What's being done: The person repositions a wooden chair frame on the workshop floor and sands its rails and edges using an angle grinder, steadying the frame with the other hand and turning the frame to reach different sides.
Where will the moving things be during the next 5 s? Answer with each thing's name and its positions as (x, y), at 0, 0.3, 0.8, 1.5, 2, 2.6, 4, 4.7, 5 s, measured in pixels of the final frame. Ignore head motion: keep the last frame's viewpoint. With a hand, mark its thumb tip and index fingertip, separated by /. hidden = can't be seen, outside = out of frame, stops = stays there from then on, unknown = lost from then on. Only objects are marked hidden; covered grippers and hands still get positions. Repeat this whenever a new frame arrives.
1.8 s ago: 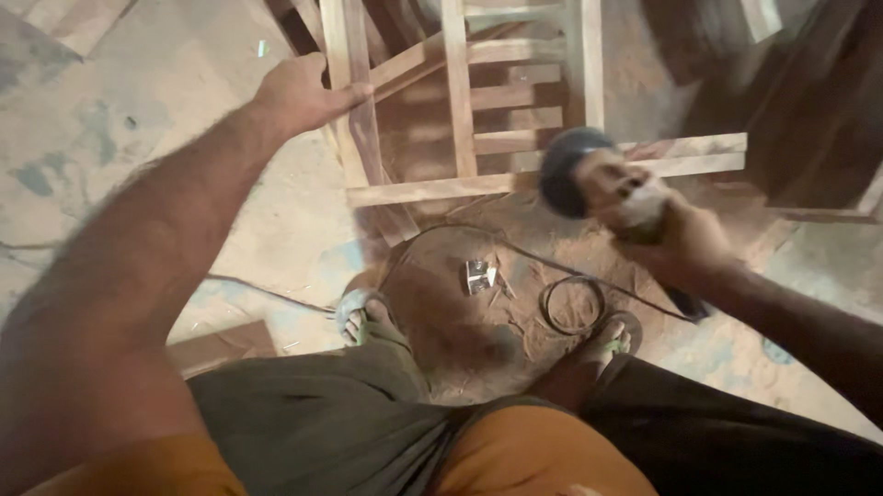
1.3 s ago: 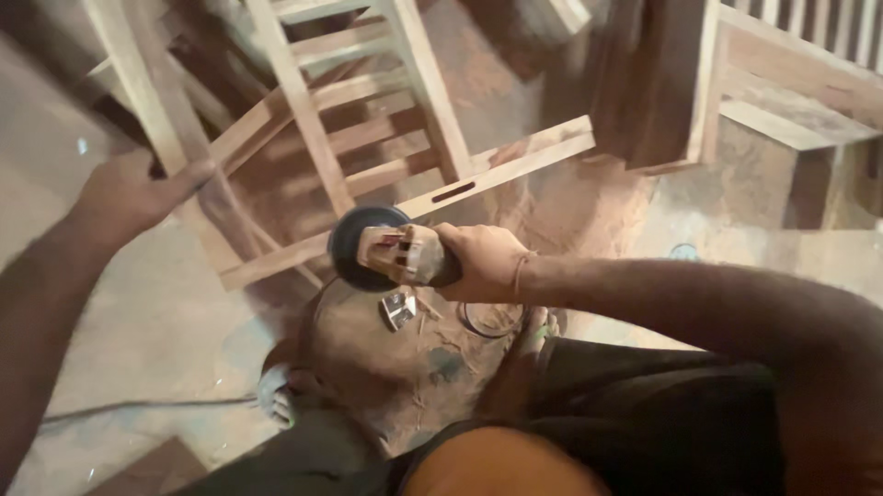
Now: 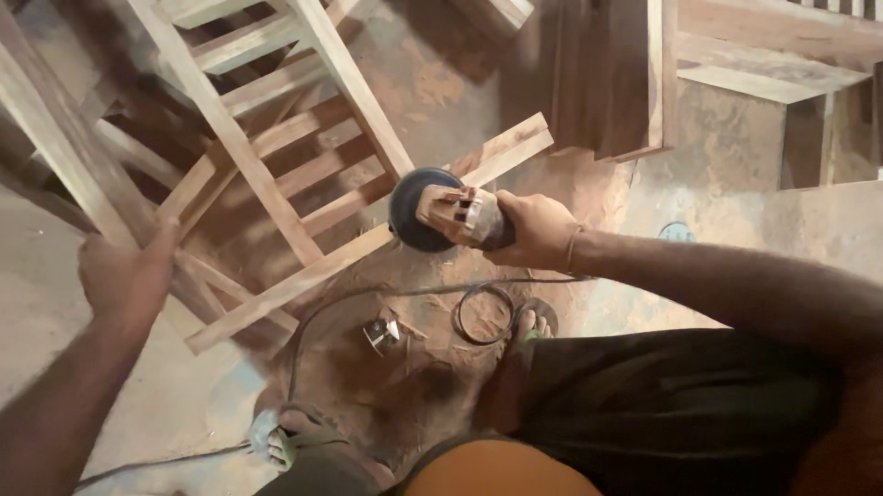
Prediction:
angle grinder with sanding disc: (476, 219) (508, 203) (570, 185) (499, 221) (589, 170) (521, 211) (532, 209) (611, 187) (531, 221)
slatted wooden chair frame: (235, 96) (241, 106) (238, 112) (231, 78) (231, 69) (223, 60) (213, 58) stops
left hand: (173, 221)/(121, 228) (171, 234)/(126, 241) (174, 231)/(131, 238) (172, 229)/(141, 229) (173, 227)/(115, 232) (164, 229)/(107, 233) (160, 234)/(99, 237) stops
right hand: (491, 254)/(499, 214) (513, 239)/(522, 195) (563, 220)/(571, 182) (512, 250)/(520, 215) (578, 204)/(588, 176) (534, 244)/(545, 212) (536, 242)/(553, 211) (589, 217)/(608, 189) (542, 257)/(552, 226)

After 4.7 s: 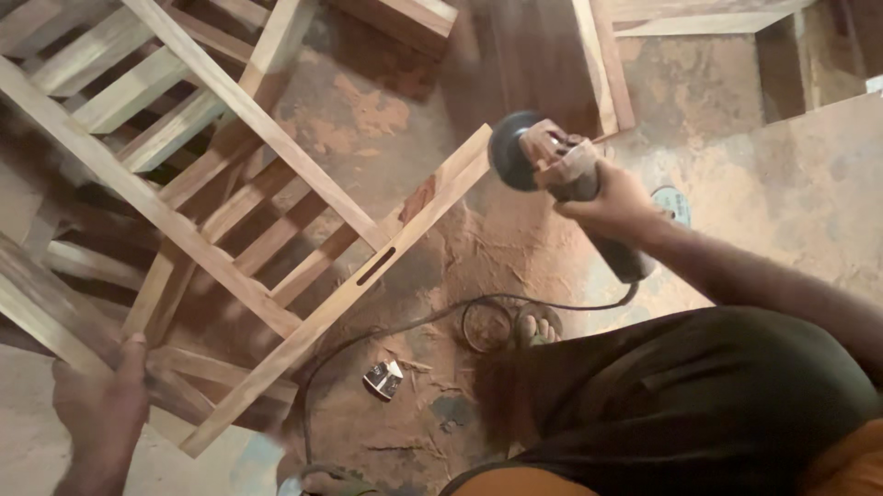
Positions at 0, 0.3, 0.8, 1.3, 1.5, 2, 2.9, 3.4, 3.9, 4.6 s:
angle grinder with sanding disc: (574, 174) (500, 228) (552, 166) (580, 201) (611, 186) (620, 159) (475, 255) (544, 198) (510, 219) (563, 164)
left hand: (137, 338)/(88, 357) (136, 339)/(83, 354) (135, 341)/(90, 360) (137, 336)/(89, 345) (147, 322)/(36, 300) (480, 238)/(459, 170) (295, 400)/(255, 336) (297, 388)/(263, 349) stops
right hand: (558, 210)/(572, 174) (519, 263)/(523, 228) (547, 204)/(555, 168) (570, 234)/(580, 198) (588, 226)/(591, 191) (596, 200)/(593, 162) (495, 289)/(499, 247) (542, 236)/(548, 204) (510, 257)/(499, 225) (546, 200)/(560, 164)

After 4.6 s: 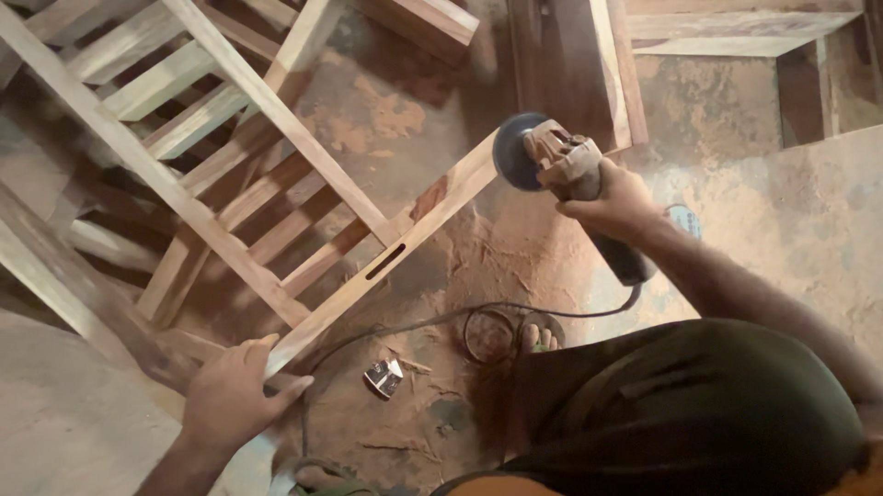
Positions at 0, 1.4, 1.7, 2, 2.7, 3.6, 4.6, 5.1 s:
angle grinder with sanding disc: (577, 172) (498, 220) (466, 241) (520, 224) (407, 167) (542, 233) (623, 125) (566, 103)
slatted wooden chair frame: (168, 135) (192, 175) (194, 179) (192, 184) (195, 185) (202, 192) (133, 154) (60, 187)
left hand: (305, 381)/(270, 335) (303, 380)/(271, 340) (303, 380)/(271, 344) (303, 381)/(271, 344) (304, 383)/(270, 343) (305, 376)/(270, 334) (298, 331)/(296, 325) (25, 451)/(24, 438)
right hand: (557, 206)/(574, 172) (500, 262)/(513, 224) (478, 276)/(489, 233) (513, 266)/(507, 211) (420, 206)/(423, 163) (543, 273)/(544, 238) (581, 199)/(577, 173) (582, 203)/(578, 179)

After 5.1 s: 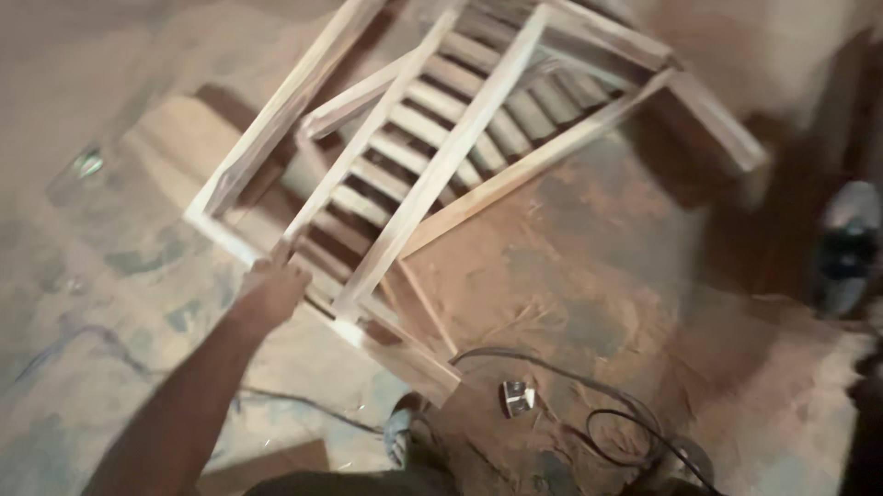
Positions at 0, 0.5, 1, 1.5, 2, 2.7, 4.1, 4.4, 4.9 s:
angle grinder with sanding disc: (858, 262) (871, 295) outside outside outside (861, 349) (669, 251) (696, 281) (771, 378)
slatted wooden chair frame: (403, 152) (397, 148) (401, 147) (408, 200) (403, 212) (398, 209) (408, 215) (410, 209) (411, 209)
left hand: (297, 292)/(300, 284) (438, 221)/(416, 195) (414, 227)/(407, 205) (365, 305)/(362, 288) (359, 325)/(352, 303) (369, 324)/(352, 305) (364, 333)/(349, 315) (361, 330)/(345, 312) (362, 328)/(343, 300)
right hand: (832, 361)/(834, 339) (849, 359)/(852, 337) (858, 386)/(856, 364) outside/(874, 367) outside (824, 379)/(818, 348) (663, 285)/(685, 250) (693, 319)/(719, 284) (763, 416)/(778, 365)

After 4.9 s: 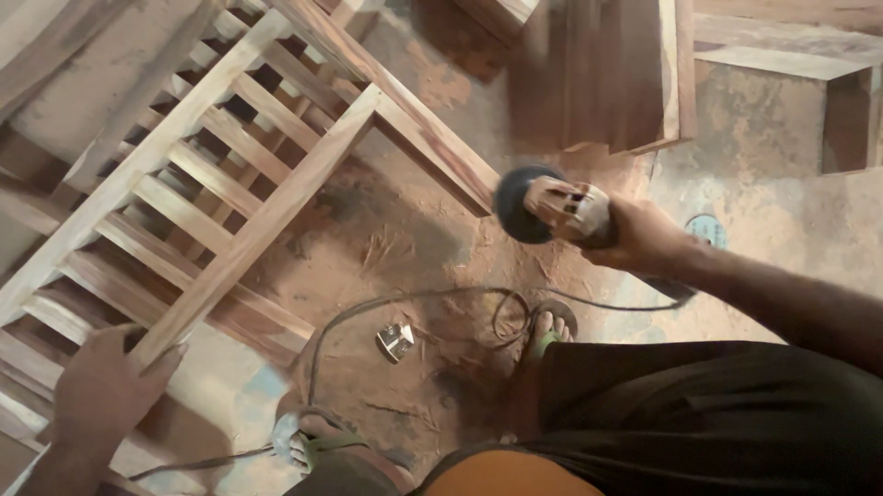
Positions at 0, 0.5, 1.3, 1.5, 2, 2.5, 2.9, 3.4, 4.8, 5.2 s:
angle grinder with sanding disc: (585, 216) (578, 216) (437, 125) (389, 166) (438, 119) (468, 136) (498, 172) (568, 232) (445, 106) (502, 164)
slatted wooden chair frame: (168, 182) (159, 175) (149, 187) (144, 191) (144, 191) (147, 195) (154, 190) (151, 188) (148, 191) (160, 188)
left hand: (178, 351)/(134, 331) (193, 330)/(156, 302) (195, 333)/(155, 307) (195, 332)/(155, 309) (195, 333)/(157, 308) (194, 332)/(155, 307) (194, 332)/(154, 307) (190, 336)/(150, 309) (187, 342)/(143, 305) (184, 342)/(142, 306)
right hand: (586, 254)/(587, 202) (579, 252)/(578, 196) (438, 164)/(455, 122) (411, 199)/(408, 164) (439, 162)/(454, 118) (473, 175)/(490, 131) (507, 207)/(516, 162) (570, 264)/(563, 225) (454, 146)/(464, 99) (512, 203)/(522, 161)

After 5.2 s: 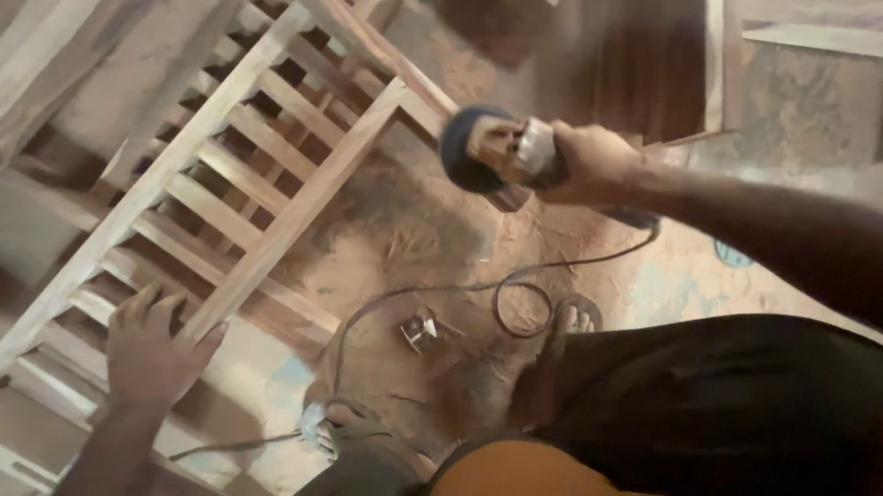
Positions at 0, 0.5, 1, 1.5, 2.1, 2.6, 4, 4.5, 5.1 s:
angle grinder with sanding disc: (531, 154) (618, 244) (574, 193) (465, 89) (570, 193) (635, 223) (573, 206) (630, 167) (579, 177)
slatted wooden chair frame: (193, 182) (186, 181) (186, 182) (181, 183) (181, 183) (174, 177) (207, 100) (199, 99) (223, 66)
left hand: (220, 330)/(180, 296) (218, 325)/(178, 293) (221, 321)/(177, 288) (223, 323)/(178, 288) (219, 327)/(177, 294) (214, 318)/(173, 308) (246, 230)/(205, 226) (326, 103)/(257, 63) (342, 104)/(300, 64)
right hand: (541, 195)/(552, 151) (619, 279)/(622, 242) (577, 230)/(582, 184) (478, 134)/(491, 86) (580, 234)/(585, 190) (617, 261)/(629, 224) (575, 197)/(559, 197) (610, 186)/(605, 158) (569, 175)/(561, 160)

